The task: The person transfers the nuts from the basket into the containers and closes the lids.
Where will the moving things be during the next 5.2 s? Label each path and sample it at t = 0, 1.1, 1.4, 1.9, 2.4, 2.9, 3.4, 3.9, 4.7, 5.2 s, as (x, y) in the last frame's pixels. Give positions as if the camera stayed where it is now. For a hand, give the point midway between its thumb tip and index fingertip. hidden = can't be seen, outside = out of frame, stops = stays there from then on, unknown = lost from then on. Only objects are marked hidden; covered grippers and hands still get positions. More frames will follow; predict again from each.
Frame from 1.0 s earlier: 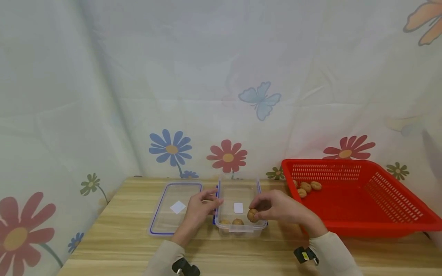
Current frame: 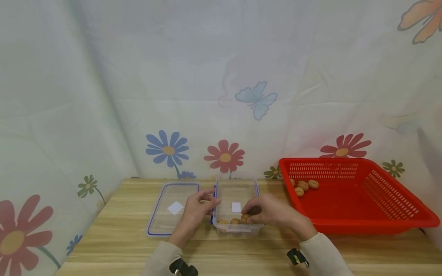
right hand: (239, 217) (239, 219) (239, 218) (239, 218) (239, 215) (239, 214) (249, 211) (260, 198) (277, 187) (285, 182)

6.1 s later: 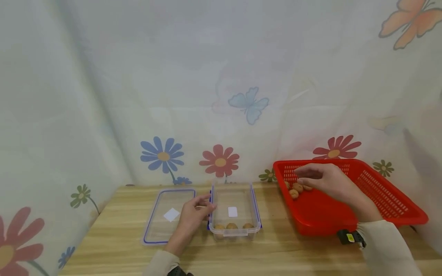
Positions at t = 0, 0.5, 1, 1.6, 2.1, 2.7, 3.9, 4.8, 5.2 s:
brown walnut: (307, 187) (307, 187) (307, 187) (307, 187) (307, 187) (307, 187) (308, 188) (305, 178) (299, 170)
right hand: (290, 177) (291, 179) (290, 174) (294, 167) (294, 163) (294, 171) (299, 185) (297, 177) (291, 168)

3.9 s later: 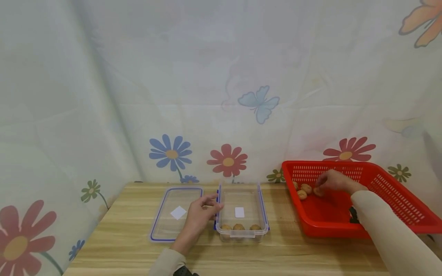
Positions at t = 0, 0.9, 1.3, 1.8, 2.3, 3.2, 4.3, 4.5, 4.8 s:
brown walnut: (318, 190) (315, 180) (310, 171) (301, 160) (286, 170) (265, 185) (233, 210) (228, 213) (227, 216)
right hand: (308, 187) (306, 179) (300, 169) (292, 159) (280, 169) (259, 184) (227, 207) (222, 210) (220, 212)

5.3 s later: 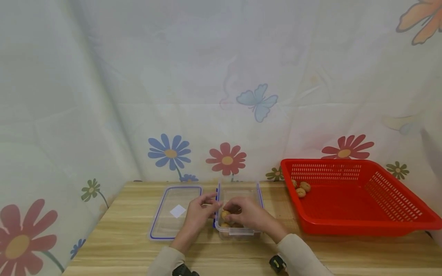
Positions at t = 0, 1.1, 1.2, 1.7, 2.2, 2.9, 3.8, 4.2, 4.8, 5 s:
right hand: (219, 213) (222, 215) (222, 215) (225, 203) (237, 189) (257, 176) (282, 163) (289, 150) (292, 154) (292, 158)

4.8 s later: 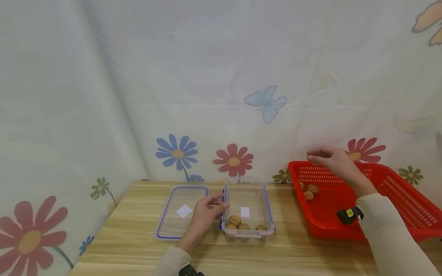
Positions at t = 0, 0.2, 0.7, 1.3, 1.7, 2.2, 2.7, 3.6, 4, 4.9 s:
brown walnut: (313, 189) (313, 189) (313, 189) (313, 189) (312, 190) (314, 191) (314, 191) (306, 164) (298, 161) (282, 175)
right hand: (300, 156) (300, 160) (300, 172) (301, 180) (302, 187) (305, 189) (305, 188) (299, 163) (293, 159) (277, 172)

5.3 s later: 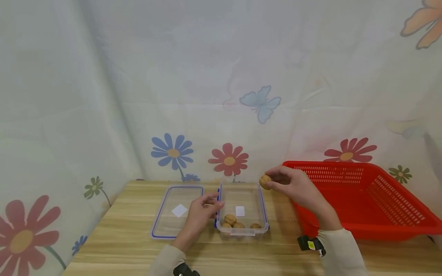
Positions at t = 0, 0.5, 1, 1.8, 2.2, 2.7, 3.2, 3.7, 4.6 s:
brown walnut: (265, 182) (255, 192) (250, 203) (244, 214) (243, 216) (242, 219) (246, 218) stops
right hand: (261, 180) (250, 190) (243, 199) (237, 211) (236, 213) (235, 212) (236, 208) (239, 200) (265, 176)

